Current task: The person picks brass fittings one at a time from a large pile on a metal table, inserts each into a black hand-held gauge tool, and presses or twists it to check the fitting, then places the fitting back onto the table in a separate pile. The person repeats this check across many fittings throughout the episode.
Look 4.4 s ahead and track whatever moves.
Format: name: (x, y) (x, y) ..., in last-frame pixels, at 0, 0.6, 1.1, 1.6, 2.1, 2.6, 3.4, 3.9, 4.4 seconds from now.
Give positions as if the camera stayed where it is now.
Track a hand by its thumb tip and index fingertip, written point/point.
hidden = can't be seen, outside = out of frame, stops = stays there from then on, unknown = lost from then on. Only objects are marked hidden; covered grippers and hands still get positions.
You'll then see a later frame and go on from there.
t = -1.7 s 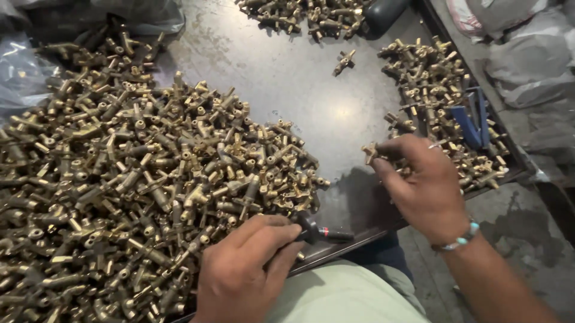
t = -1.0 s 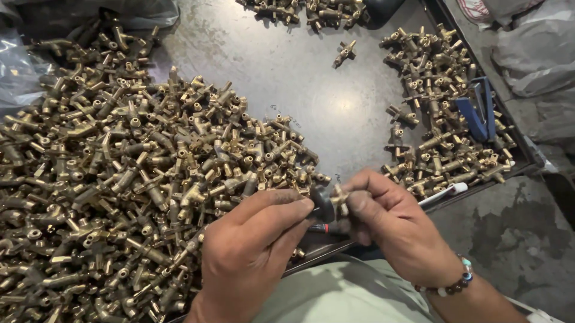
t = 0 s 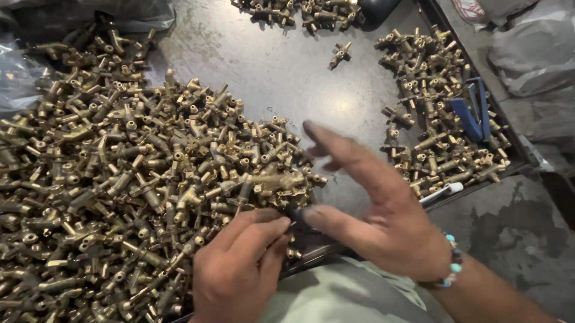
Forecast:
black round gauge tool: (297, 222) (309, 223) (323, 211) (325, 218) (305, 241) (247, 257) (246, 229) (271, 164) (281, 175)
brass fitting: (393, 141) (389, 141) (353, 201) (353, 209) (326, 236) (215, 194) hidden hidden hidden
brass fitting: (398, 117) (398, 117) (398, 117) (398, 117) (398, 117) (398, 117) (397, 109) (304, 160) (302, 158)
left hand: (282, 233)/(279, 222) (294, 239)/(295, 223) (309, 227)/(303, 208) (311, 232)/(307, 212) (283, 252)/(284, 234) (240, 268)/(231, 260) (239, 247)/(234, 230) (262, 181)/(256, 164) (266, 190)/(262, 171)
right hand: (313, 190)/(317, 136) (380, 140)/(396, 130) (374, 203)/(366, 189) (363, 218)/(359, 199) (330, 247)/(326, 235) (285, 211)/(278, 146) (401, 121)/(410, 110) (327, 166)/(315, 161) (315, 176)/(306, 164)

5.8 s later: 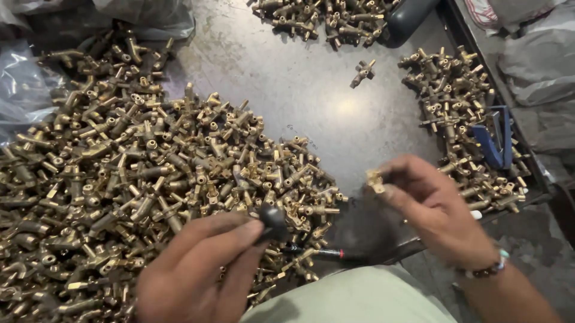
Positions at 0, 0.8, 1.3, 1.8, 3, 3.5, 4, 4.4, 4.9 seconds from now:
black round gauge tool: (272, 223) (313, 207) (290, 237) (318, 227) (186, 204) (323, 209) (331, 224) (310, 232) (209, 205)
brass fitting: (376, 182) (336, 206) (315, 232) (339, 217) hidden hidden hidden hidden hidden
brass fitting: hidden hidden hidden hidden (414, 178) (347, 198) (348, 217) (330, 222) (270, 196)
left hand: (261, 237)/(252, 222) (298, 221)/(296, 205) (273, 236)/(274, 220) (301, 244)/(295, 225) (179, 230)/(177, 212) (305, 226)/(303, 208) (313, 235)/(311, 215) (294, 240)/(297, 227) (198, 235)/(191, 209)
right hand: (386, 192)/(380, 178) (354, 200)/(339, 203) (324, 243)/(322, 227) (344, 215)/(335, 207) (415, 188)/(410, 167) (369, 208)/(358, 187) (363, 226)/(355, 205) (339, 238)/(339, 217) (300, 210)/(288, 177)

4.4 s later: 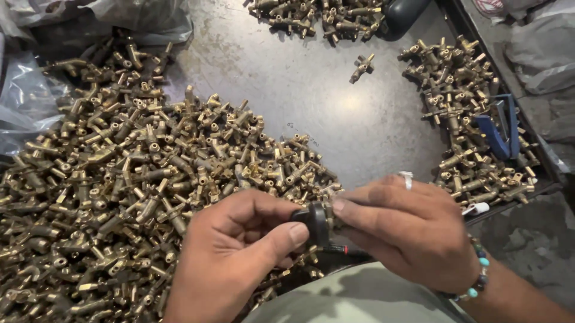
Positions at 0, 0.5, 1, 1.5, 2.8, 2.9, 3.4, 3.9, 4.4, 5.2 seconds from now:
black round gauge tool: (314, 224) (216, 202) (201, 207) (233, 202) (233, 206) (230, 208) (303, 208) (312, 220) (289, 242) (227, 277)
brass fitting: (333, 214) (273, 189) hidden hidden hidden hidden hidden hidden hidden hidden
brass fitting: hidden hidden hidden hidden (369, 138) (369, 133) (329, 201) (332, 214) (308, 242) hidden
blue stapler: (500, 131) (500, 131) (500, 131) (484, 135) (493, 127) stops
bunch of brass fittings: (459, 121) (459, 121) (459, 121) (463, 126) (389, 176) (405, 182) stops
left hand: (299, 233)/(301, 220) (206, 231)/(199, 206) (182, 221)/(189, 212) (213, 207)/(219, 204) (225, 227)/(215, 207) (225, 230)/(214, 211) (291, 224)/(283, 206) (301, 232)/(295, 213) (276, 261)/(274, 244) (223, 294)/(209, 285)
right hand: (344, 230)/(342, 208) (302, 202)/(290, 171) (459, 130)/(488, 88) (457, 143)/(486, 103) (366, 145)/(365, 123) (365, 140)/(369, 125) (345, 202)/(336, 175) (347, 225)/(339, 208) (324, 252)/(315, 229) (358, 157)/(366, 139)

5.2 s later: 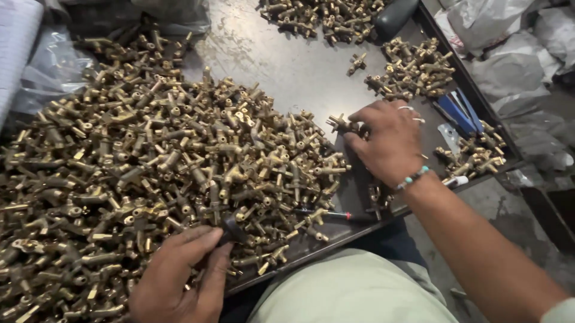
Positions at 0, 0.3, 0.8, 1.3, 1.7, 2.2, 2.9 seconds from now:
black round gauge tool: (233, 230) (262, 239) (349, 247) (330, 225) (328, 224) (299, 219) (258, 207)
brass fitting: (344, 126) (353, 122) (364, 202) (347, 215) (341, 218) (308, 210) (243, 152)
left hand: (228, 247)/(216, 234) (258, 255)/(249, 243) (335, 258)/(333, 244) (317, 238)/(314, 224) (315, 239)/(313, 224) (274, 235)/(280, 220) (255, 222)/(246, 210)
right hand: (347, 136)/(354, 121) (359, 133)/(364, 123) (386, 201)/(366, 203) (370, 204)/(351, 217) (350, 214)/(334, 219) (315, 194)/(321, 221) (319, 155)/(324, 103)

